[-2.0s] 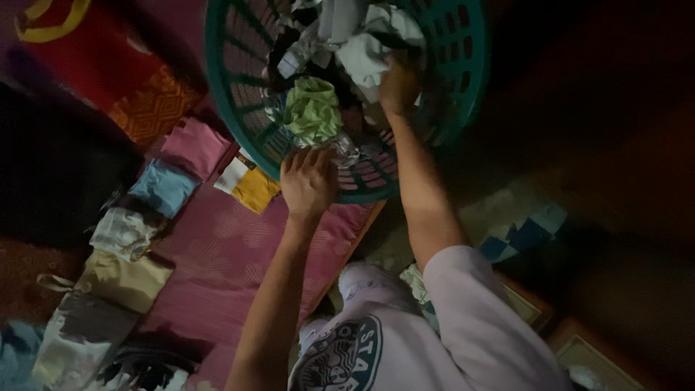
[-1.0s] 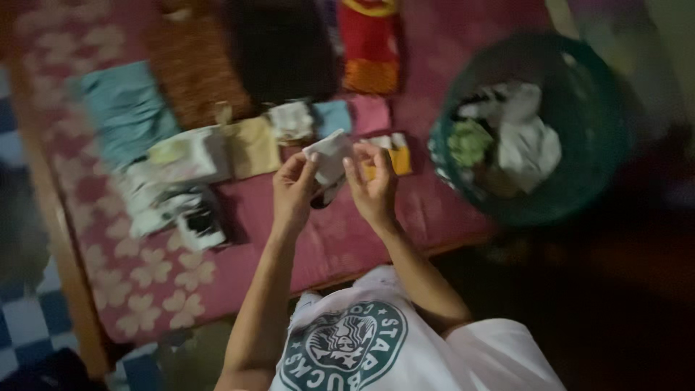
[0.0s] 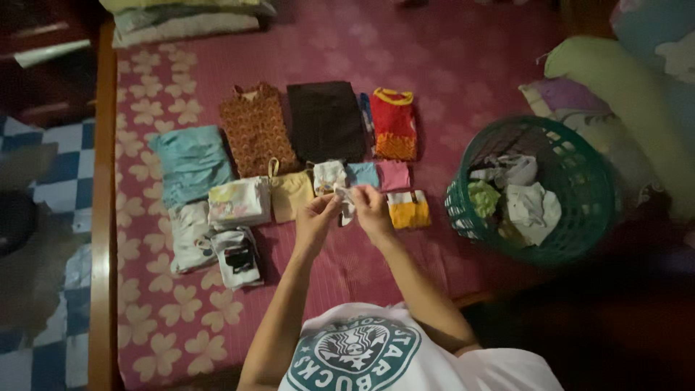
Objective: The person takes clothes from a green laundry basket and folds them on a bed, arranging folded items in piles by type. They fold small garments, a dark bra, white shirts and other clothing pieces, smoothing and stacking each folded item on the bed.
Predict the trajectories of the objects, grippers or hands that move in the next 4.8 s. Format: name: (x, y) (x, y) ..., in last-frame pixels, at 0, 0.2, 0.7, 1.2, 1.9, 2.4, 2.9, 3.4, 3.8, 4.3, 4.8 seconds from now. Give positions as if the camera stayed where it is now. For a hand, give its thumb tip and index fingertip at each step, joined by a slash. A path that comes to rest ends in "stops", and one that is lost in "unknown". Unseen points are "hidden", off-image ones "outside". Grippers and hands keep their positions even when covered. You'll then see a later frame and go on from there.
white sock with black sole: (344, 203) (338, 192) (324, 191) (331, 194) (329, 193) (337, 190) (346, 182) (336, 178) (347, 181) (330, 173) (337, 168)
left hand: (335, 199)/(341, 196) (317, 194)/(324, 195) (333, 198)/(316, 186) (326, 200)/(307, 187) (325, 192)/(310, 177) (332, 188)/(331, 171) (328, 189)/(336, 180) (333, 179)/(333, 169) (338, 180)/(345, 171) (335, 177)/(340, 172) (291, 172)/(305, 174)
right hand: (356, 189)/(350, 192) (357, 183)/(350, 182) (338, 189)/(340, 173) (338, 195)/(348, 177) (339, 189)/(350, 167) (350, 195)/(353, 164) (347, 181)/(360, 158) (347, 179)/(358, 160) (357, 170)/(355, 164) (350, 164)/(342, 168) (391, 146)/(387, 149)

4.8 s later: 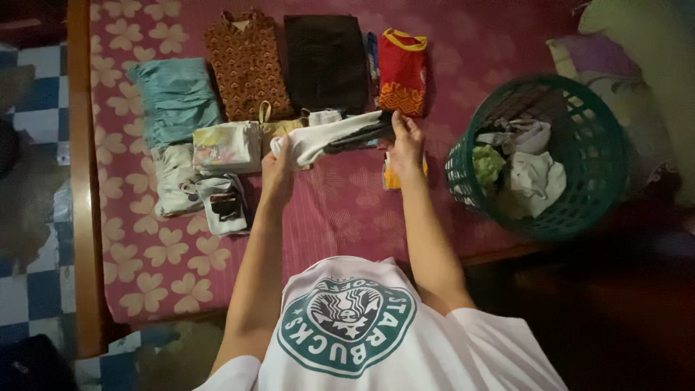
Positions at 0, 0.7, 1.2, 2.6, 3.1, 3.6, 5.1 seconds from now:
white sock with black sole: (335, 134) (327, 148) (332, 146) (338, 153) (336, 144) (322, 147) (347, 132)
left hand: (282, 136)/(298, 138) (320, 154)/(320, 147) (341, 158)/(333, 153) (335, 154)/(339, 142) (331, 169)/(340, 153) (334, 152)/(336, 144) (257, 144)/(254, 142)
right hand: (398, 112)/(392, 115) (333, 148)/(332, 146) (348, 144)/(355, 127) (344, 139)/(340, 129) (355, 135)/(342, 134) (343, 137)/(340, 143) (435, 105)/(425, 109)

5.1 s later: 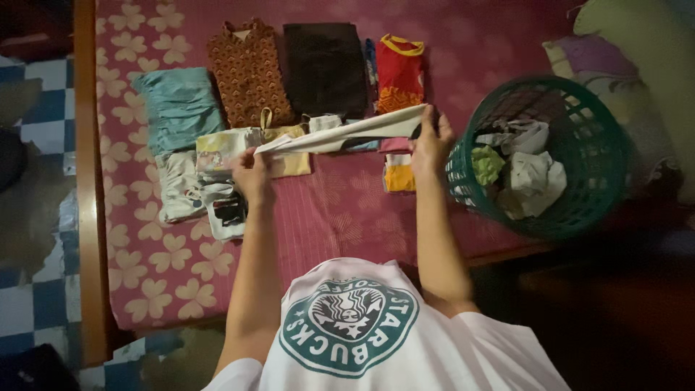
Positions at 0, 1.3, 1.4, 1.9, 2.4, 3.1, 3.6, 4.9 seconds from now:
white sock with black sole: (345, 133) (365, 137) (358, 146) (354, 156) (335, 153) (333, 176) (314, 156) (317, 157)
left hand: (258, 146)/(255, 144) (305, 158)/(305, 145) (338, 169)/(335, 134) (339, 154)/(343, 156) (313, 146)/(323, 152) (316, 153)/(321, 146) (271, 166)/(311, 176) (316, 161)/(318, 143)
right hand: (430, 105)/(421, 109) (399, 106)/(402, 113) (353, 128)/(357, 123) (350, 132)/(369, 103) (351, 141)/(351, 142) (332, 160)/(328, 156) (319, 157)/(319, 158) (349, 143)/(363, 138)

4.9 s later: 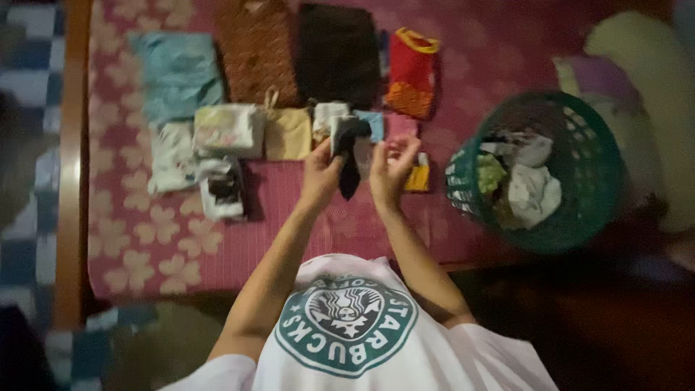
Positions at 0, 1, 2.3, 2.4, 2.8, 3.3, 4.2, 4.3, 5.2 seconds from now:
white sock with black sole: (350, 152) (241, 194) (212, 198) stops
dark bra: hidden hidden (506, 147) (506, 147) (506, 138) (509, 147) (415, 127) (372, 118) (321, 179)
left hand: (345, 155)/(348, 137) (239, 203)/(226, 193) (473, 195)/(481, 188) (471, 196)/(477, 190) (471, 192)/(480, 185) (469, 193)/(475, 184) (369, 127)/(373, 100) (332, 129)/(348, 99) (330, 168)/(330, 151)
right hand: (382, 140)/(395, 136) (244, 191)/(244, 187) (518, 202)/(524, 204) (516, 188)/(524, 189) (487, 155)/(491, 146) (494, 162)/(499, 158) (409, 177)/(423, 149) (397, 179)/(410, 141) (337, 138)/(351, 157)

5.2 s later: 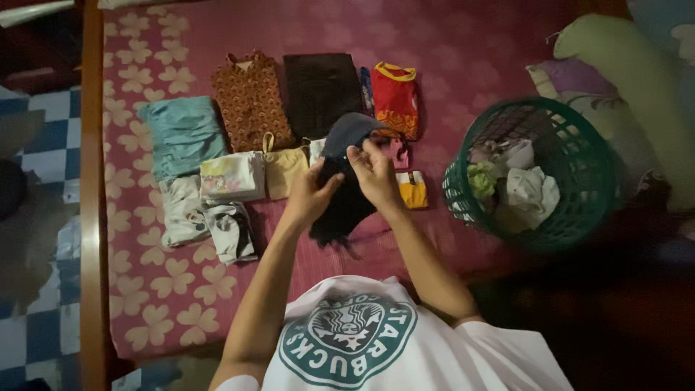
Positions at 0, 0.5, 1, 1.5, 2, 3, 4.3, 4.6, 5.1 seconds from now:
dark bra: (345, 174) (340, 199) (349, 191) (364, 186) (356, 156) (342, 171) (351, 186) (344, 184) (337, 172)
left hand: (344, 177)/(342, 162) (323, 160)/(320, 139) (328, 169)/(332, 138) (338, 166)/(344, 152) (341, 180)/(342, 166) (298, 162)/(342, 175) (358, 213)/(359, 186) (326, 172)/(354, 182) (339, 179)/(357, 172)
right hand: (347, 148)/(362, 165) (337, 200)/(341, 180) (357, 218)/(365, 204) (377, 149)/(379, 151) (394, 112)/(392, 115) (351, 176)/(370, 179) (384, 160)/(381, 163) (345, 232)/(354, 197) (357, 176)/(376, 178)

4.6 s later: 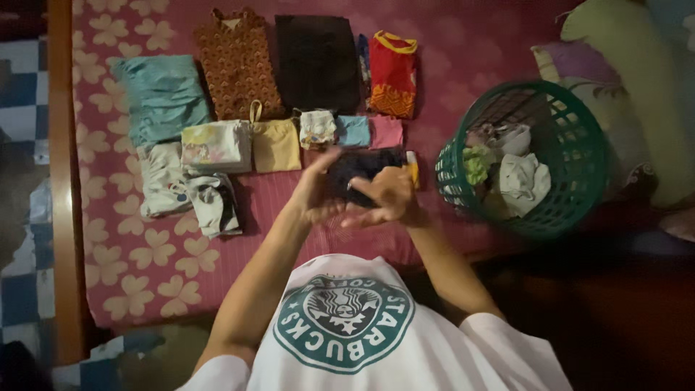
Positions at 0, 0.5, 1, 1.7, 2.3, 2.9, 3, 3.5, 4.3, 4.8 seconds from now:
dark bra: (362, 176) (357, 161) (344, 150) (328, 173) (323, 151) (343, 131) (340, 133) (333, 128) (333, 128) (341, 142)
left hand: (327, 154)/(355, 167) (341, 162)/(359, 156) (348, 163)/(350, 148) (350, 175)/(342, 152) (327, 143)/(314, 125) (318, 130)/(328, 124) (339, 137)/(331, 124) (319, 131)/(326, 123) (309, 139)/(326, 135) (329, 164)/(338, 151)
right hand: (344, 220)/(357, 184) (360, 161)/(379, 164) (357, 167)/(353, 146) (349, 195)/(380, 146) (347, 172)/(359, 164) (334, 180)/(336, 150) (332, 182)/(333, 158) (324, 165)/(330, 145) (363, 157)/(352, 168) (352, 145)/(355, 145)

